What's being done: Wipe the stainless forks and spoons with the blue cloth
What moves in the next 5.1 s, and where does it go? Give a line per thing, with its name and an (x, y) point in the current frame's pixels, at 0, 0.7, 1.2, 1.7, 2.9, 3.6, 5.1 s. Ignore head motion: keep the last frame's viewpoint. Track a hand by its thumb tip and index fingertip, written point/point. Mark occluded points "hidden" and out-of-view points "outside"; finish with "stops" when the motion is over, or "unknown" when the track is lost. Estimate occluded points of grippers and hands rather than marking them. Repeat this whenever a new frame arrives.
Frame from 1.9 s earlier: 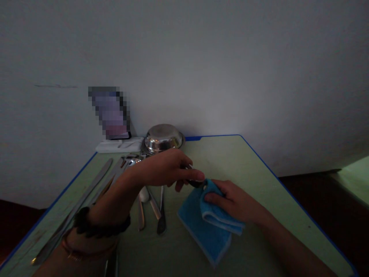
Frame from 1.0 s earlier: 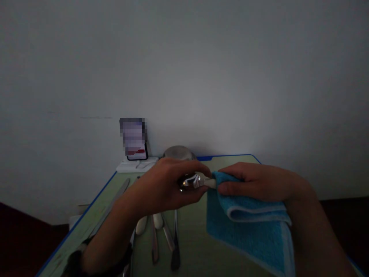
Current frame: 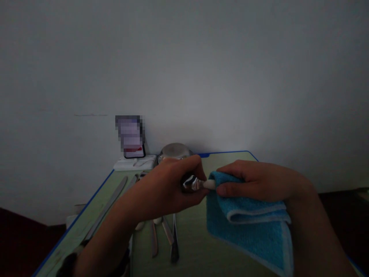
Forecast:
blue cloth: (253, 220) (253, 220) (237, 216) (233, 200) (227, 203) (222, 163) (218, 200)
steel fork with white handle: (208, 184) (211, 185) (208, 183) (213, 177) (211, 184) (205, 167) (196, 183)
left hand: (206, 192)/(202, 184) (208, 191)/(209, 183) (205, 188)/(206, 181) (196, 180)/(200, 173) (202, 188)/(197, 198) (195, 169)/(195, 178) (194, 177)/(193, 181)
right hand: (219, 193)/(217, 197) (219, 196)/(217, 197) (213, 192)/(211, 191) (221, 189)/(217, 184) (218, 194)/(221, 195) (218, 152)/(213, 158) (204, 173)/(217, 187)

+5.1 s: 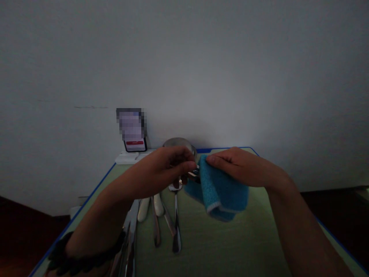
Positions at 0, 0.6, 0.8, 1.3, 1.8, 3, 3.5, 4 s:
blue cloth: (220, 189) (217, 187) (220, 192) (231, 193) (232, 198) (217, 191) (227, 190) (227, 191)
steel fork with white handle: (198, 172) (201, 169) (201, 169) (207, 169) (208, 176) hidden (205, 168) (197, 168)
left hand: (196, 166)/(194, 171) (197, 162)/(194, 167) (198, 161)/(194, 166) (199, 179)/(201, 162) (209, 187)/(206, 172) (205, 164)/(195, 177) (197, 157)/(193, 171) (191, 148)/(182, 167)
right hand: (206, 163)/(219, 177) (205, 182)/(211, 184) (205, 181)/(210, 185) (211, 181)/(221, 185) (212, 183)/(222, 189) (208, 183)/(205, 181) (210, 181)/(209, 181) (209, 178)/(216, 182)

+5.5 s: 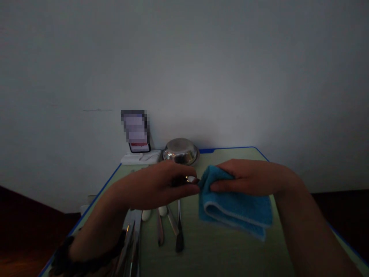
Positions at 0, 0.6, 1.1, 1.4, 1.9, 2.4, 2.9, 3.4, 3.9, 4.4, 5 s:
blue cloth: (233, 203) (229, 202) (236, 196) (234, 196) (231, 193) (231, 195) (231, 201) (236, 185) (232, 194) (226, 201) (240, 201)
steel fork with white handle: (199, 182) (200, 174) (207, 171) (205, 172) (206, 170) (204, 174) (209, 171) (213, 168) (204, 172) (203, 178) (203, 185)
left hand: (199, 190)/(194, 194) (194, 178)/(194, 175) (191, 174)/(194, 165) (194, 166)/(188, 174) (197, 172)/(196, 173) (196, 176)/(196, 174) (205, 176)/(202, 184) (172, 156)/(169, 163) (191, 166)/(182, 173) (201, 175)/(193, 185) (199, 185)/(187, 202)
right hand: (214, 191)/(213, 193) (208, 186)/(214, 190) (216, 183)/(214, 182) (213, 184)/(219, 186) (210, 178)/(216, 182) (211, 180)/(217, 184) (209, 182)/(215, 187) (219, 173)/(221, 175) (213, 184)/(212, 180) (204, 187)/(209, 189) (216, 188)/(219, 187)

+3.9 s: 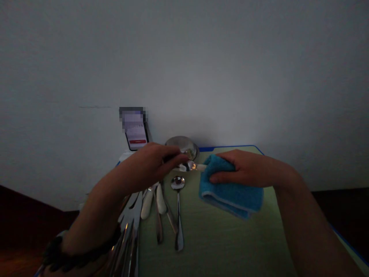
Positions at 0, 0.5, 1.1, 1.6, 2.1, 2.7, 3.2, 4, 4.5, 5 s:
blue cloth: (229, 189) (223, 196) (238, 196) (236, 192) (238, 191) (231, 190) (229, 193) (233, 189) (227, 186) (225, 189)
steel fork with white handle: (202, 167) (201, 173) (200, 181) (204, 176) (202, 173) (195, 170) (201, 174) (206, 166) (205, 162) hidden
left hand: (188, 161)/(180, 169) (198, 170)/(190, 181) (197, 181)/(184, 197) (194, 176)/(191, 183) (190, 171)/(189, 181) (189, 169)/(186, 175) (199, 173)/(195, 179) (200, 177)/(202, 162) (200, 172)/(197, 170) (203, 174)/(197, 188)
right hand: (210, 179)/(209, 175) (201, 182)/(206, 185) (213, 183)/(217, 183) (216, 181)/(220, 180) (214, 180)/(219, 179) (211, 181)/(212, 180) (209, 182)/(215, 184) (212, 174)/(218, 179) (210, 170)/(218, 174) (206, 173)/(214, 178)

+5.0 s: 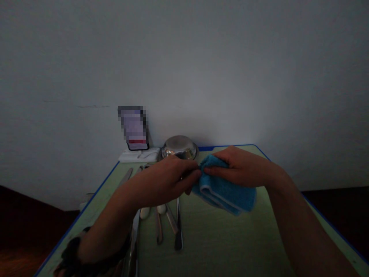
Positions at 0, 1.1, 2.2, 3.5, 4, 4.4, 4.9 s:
blue cloth: (224, 189) (225, 189) (232, 190) (226, 191) (231, 193) (228, 191) (227, 197)
steel fork with white handle: hidden (202, 164) (204, 172) (200, 168) (198, 175) (195, 173) (201, 175)
left hand: (202, 174)/(197, 188) (195, 166)/(185, 177) (201, 174)/(194, 183) (193, 167)/(186, 175) (197, 179)/(194, 185) (195, 176)/(191, 184) (202, 182)/(195, 189)
right hand: (206, 174)/(213, 178) (205, 177)/(208, 177) (209, 181)/(214, 181) (209, 183)/(210, 182) (213, 184)/(215, 182) (208, 182)/(212, 180) (204, 187)/(211, 187)

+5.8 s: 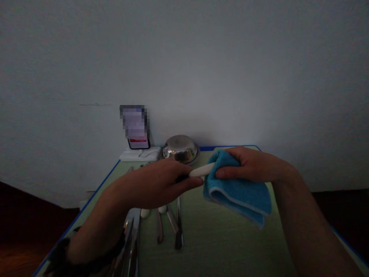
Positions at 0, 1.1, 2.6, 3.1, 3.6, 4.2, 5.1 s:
blue cloth: (236, 189) (245, 201) (233, 190) (231, 186) (234, 180) (231, 181) (227, 189)
steel fork with white handle: (195, 172) (208, 176) (208, 176) (203, 170) (211, 165) (208, 165) (202, 167)
left hand: (204, 182)/(188, 191) (193, 177)/(192, 186) (196, 178)/(190, 189) (200, 172)/(198, 174) (190, 162)/(191, 167) (196, 173)/(197, 159) (199, 170)/(200, 165)
right hand: (218, 175)/(213, 173) (216, 189)/(220, 191) (215, 180)/(215, 183) (209, 176)/(216, 178) (216, 171)/(214, 168) (212, 175)/(218, 171) (209, 176)/(212, 176)

